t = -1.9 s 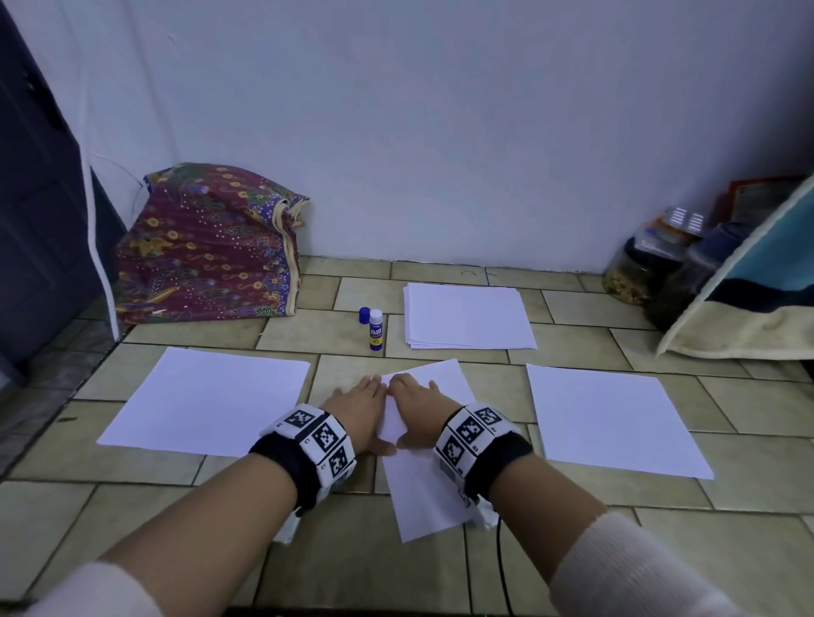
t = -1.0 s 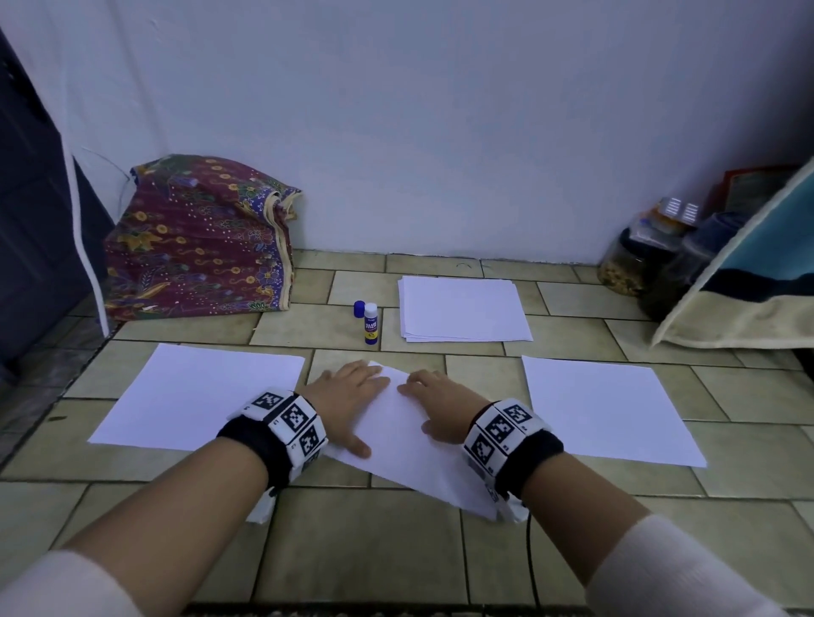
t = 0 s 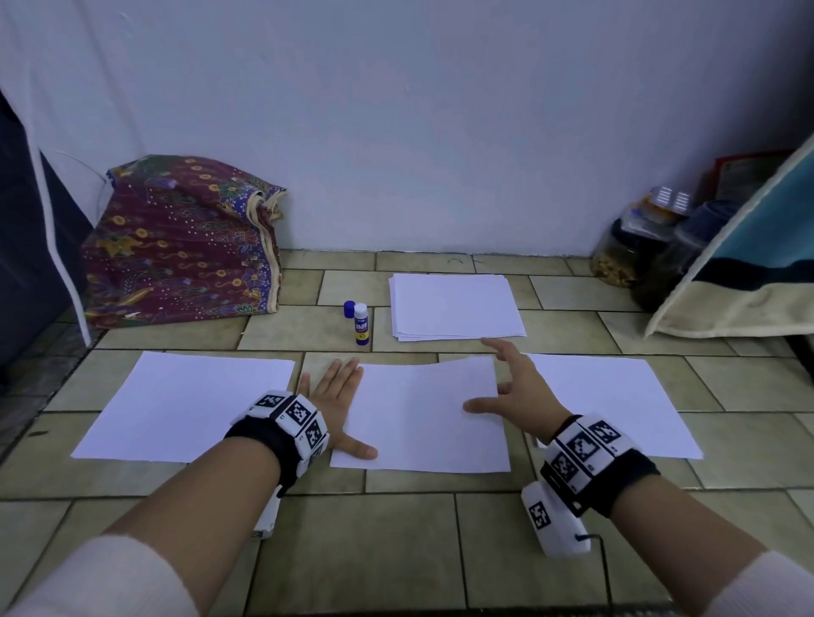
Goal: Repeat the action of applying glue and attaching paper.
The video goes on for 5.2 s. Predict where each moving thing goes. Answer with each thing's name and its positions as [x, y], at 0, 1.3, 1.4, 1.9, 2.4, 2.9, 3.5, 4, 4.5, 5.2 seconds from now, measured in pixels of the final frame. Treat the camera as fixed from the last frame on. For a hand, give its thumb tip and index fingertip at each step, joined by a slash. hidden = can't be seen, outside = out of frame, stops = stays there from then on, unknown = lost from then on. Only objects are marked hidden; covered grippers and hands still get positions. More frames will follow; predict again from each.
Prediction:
white paper sheet: [422, 415] [458, 298] stops
white paper sheet: [191, 406] [191, 406] [191, 406] [191, 406] [191, 406] [191, 406] [192, 405] [201, 395] [369, 413] [379, 424]
right hand: [462, 407]/[477, 342] [505, 309]/[492, 289] [505, 310]/[491, 294] [502, 316]/[491, 301] [475, 437]/[520, 354] [477, 478]/[509, 370] [478, 478]/[509, 370] [479, 477]/[510, 371] [480, 476]/[510, 370] [426, 341]/[451, 323]

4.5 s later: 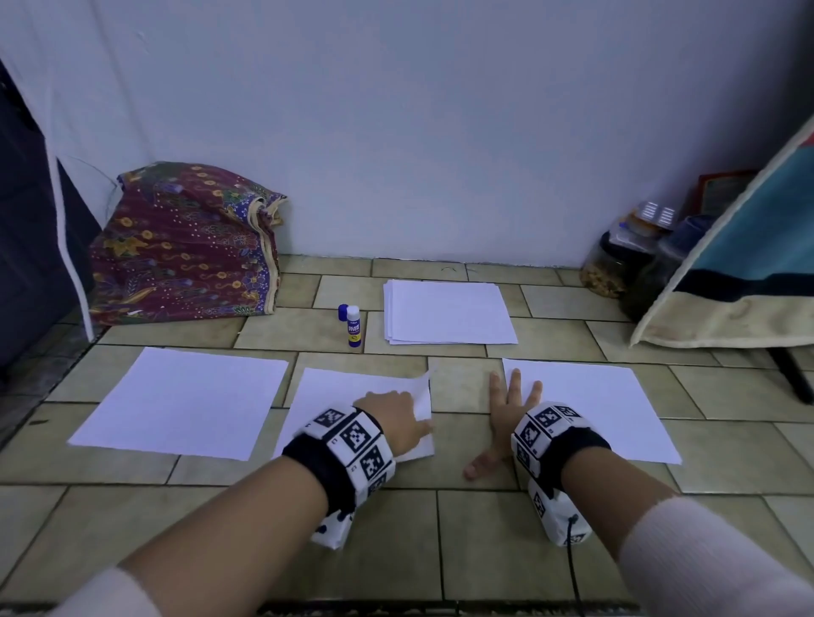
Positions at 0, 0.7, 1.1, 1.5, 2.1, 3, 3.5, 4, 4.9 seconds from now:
white paper sheet: [357, 411] [367, 423] [366, 423] [368, 422] [382, 421] [382, 419] [382, 421] [385, 438] [399, 432]
glue stick: [354, 327] [354, 327] [354, 327] [418, 338] [428, 344] [441, 378] [467, 412] [464, 368] [402, 342]
left hand: [435, 418]/[406, 403] [377, 461]/[384, 386] [379, 464]/[384, 387] [382, 461]/[386, 384] [403, 454]/[414, 374] [405, 454]/[415, 374] [401, 445]/[419, 376] [409, 445]/[439, 398] [397, 427]/[386, 360]
right hand: [464, 475]/[497, 374] [414, 343]/[440, 327] [351, 331]/[356, 316] [403, 334]/[404, 329] [433, 345]/[423, 337] [444, 381]/[433, 371] [471, 412]/[457, 402] [452, 369]/[471, 358] [403, 348]/[401, 333]

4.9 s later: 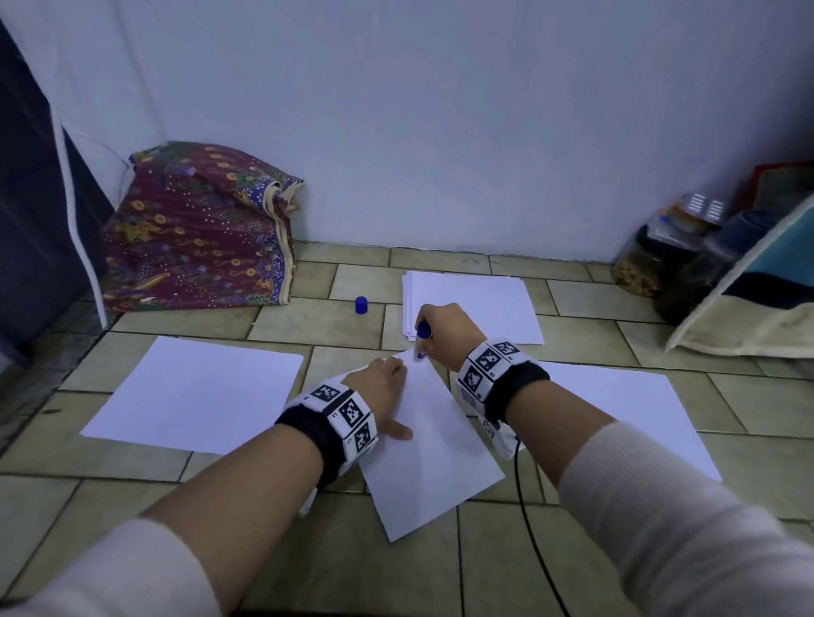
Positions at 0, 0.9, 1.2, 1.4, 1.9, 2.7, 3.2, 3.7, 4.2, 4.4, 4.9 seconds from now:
white paper sheet: [417, 435] [414, 436] [414, 438] [409, 432] [401, 423] [395, 426] [392, 425] [393, 427] [399, 449] [403, 440] [410, 440]
glue stick: [422, 340] [479, 425] [496, 447] [506, 441] [485, 366] [436, 347] [467, 384] [490, 411] [483, 365] [459, 357] [411, 342]
left hand: [415, 430]/[404, 358] [413, 432]/[403, 362] [414, 429]/[400, 358] [412, 427]/[386, 365] [409, 413]/[451, 394] [408, 407]/[415, 375] [409, 411]/[416, 372] [412, 412]/[444, 383] [415, 419]/[426, 383] [417, 426]/[404, 372] [417, 413]/[395, 359]
right hand: [423, 347]/[422, 331] [478, 430]/[473, 415] [494, 450]/[485, 434] [505, 445]/[495, 428] [482, 366]/[484, 353] [437, 352]/[433, 339] [464, 391]/[459, 377] [493, 408]/[480, 402] [478, 365]/[477, 354] [458, 351]/[455, 343] [407, 340]/[410, 334]

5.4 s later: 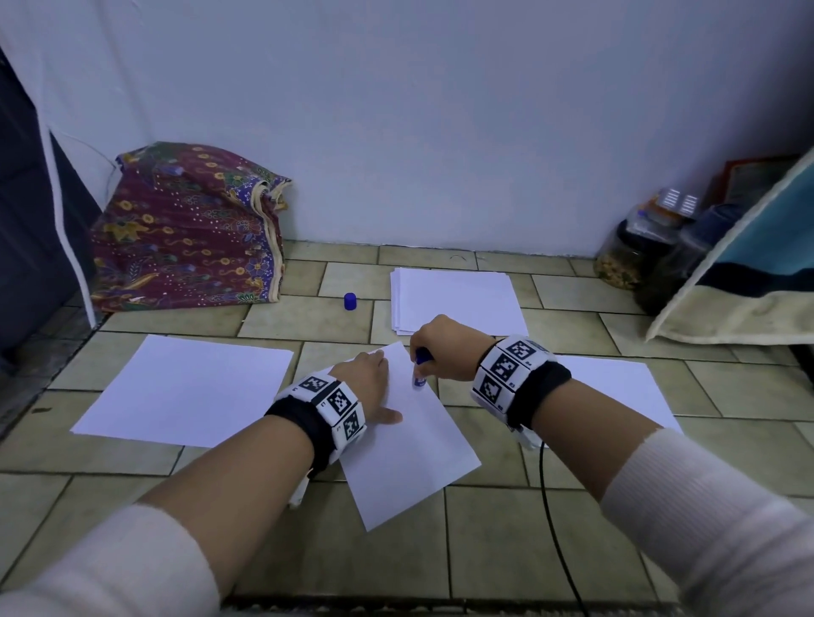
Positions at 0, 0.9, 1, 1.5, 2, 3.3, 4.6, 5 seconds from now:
white paper sheet: [397, 429] [396, 431] [398, 430] [406, 407] [414, 402] stops
white paper sheet: [599, 403] [599, 403] [599, 403] [599, 403] [599, 403] [596, 401] [430, 396] [429, 400]
glue stick: [421, 366] [485, 427] [489, 391] [443, 321] [367, 319] stops
left hand: [405, 409]/[382, 356] [358, 386]/[373, 367] [352, 387]/[374, 366] [376, 409]/[354, 372] [357, 432]/[358, 369] [364, 442]/[357, 369] stops
right hand: [413, 368]/[415, 357] [476, 438]/[475, 421] [483, 394]/[487, 385] [438, 319]/[434, 313] [366, 327]/[371, 314] [534, 434]/[565, 357] [398, 383]/[406, 362] [394, 387]/[405, 363]

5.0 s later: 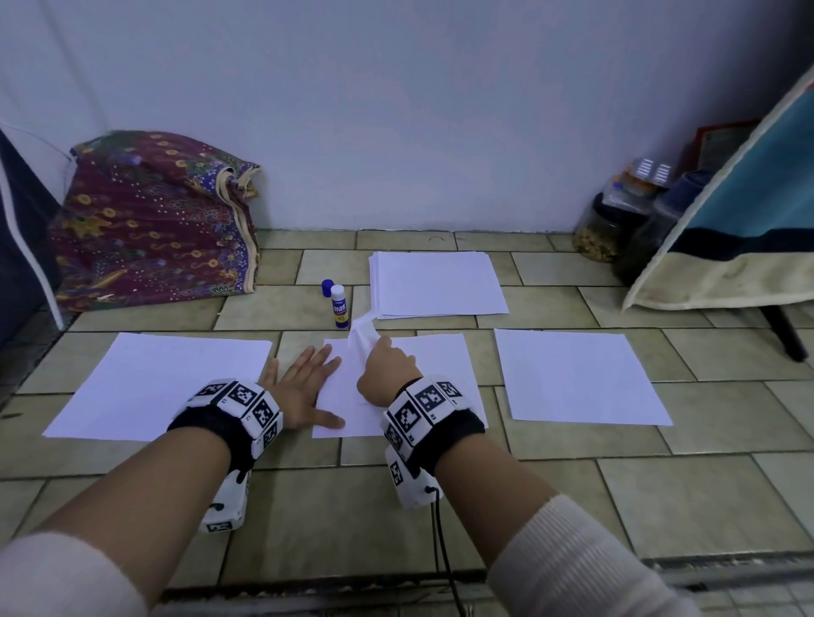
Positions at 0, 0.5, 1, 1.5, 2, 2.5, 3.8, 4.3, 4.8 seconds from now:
left hand: [344, 423]/[338, 355] [352, 427]/[337, 356] [349, 427]/[337, 357] [345, 422]/[335, 360] [344, 422]/[335, 360] [348, 424]/[334, 360] [349, 404]/[323, 344] [352, 412]/[325, 349] [337, 441]/[327, 348]
right hand: [375, 371]/[385, 346] [369, 374]/[379, 354] [367, 376]/[379, 353] [356, 386]/[372, 358] [358, 385]/[374, 358] [358, 382]/[374, 356] [343, 382]/[368, 363] [344, 425]/[373, 358] [353, 410]/[369, 363]

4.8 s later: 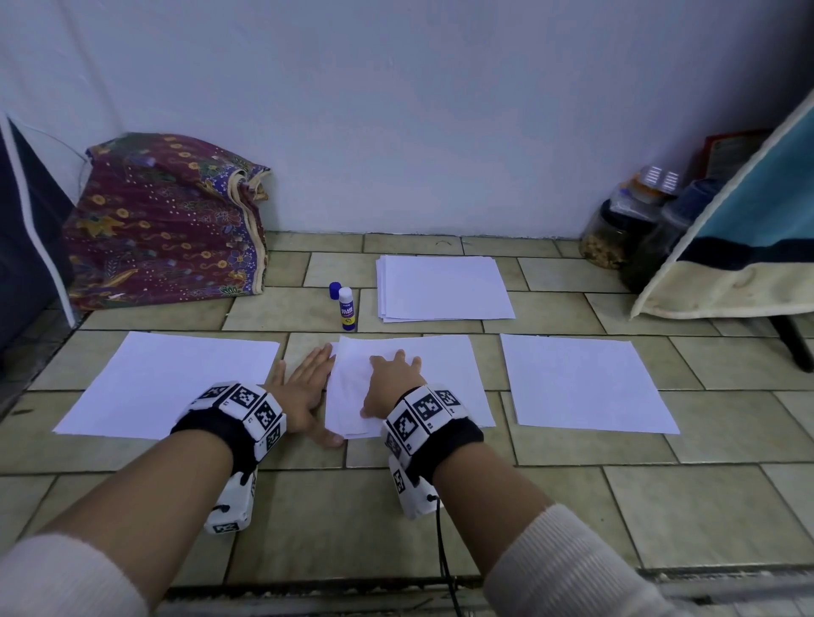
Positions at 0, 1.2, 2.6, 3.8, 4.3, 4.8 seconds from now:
white paper sheet: [408, 384] [409, 386] [408, 386] [395, 397] [400, 425] [399, 420]
left hand: [342, 443]/[334, 350] [364, 420]/[344, 350] [357, 429]/[333, 352] [385, 404]/[373, 359] [370, 433]/[368, 375] [368, 446]/[347, 352]
right hand: [359, 412]/[375, 366] [349, 418]/[373, 364] [362, 415]/[376, 360] [419, 404]/[430, 358] [380, 417]/[388, 367] [374, 405]/[356, 360]

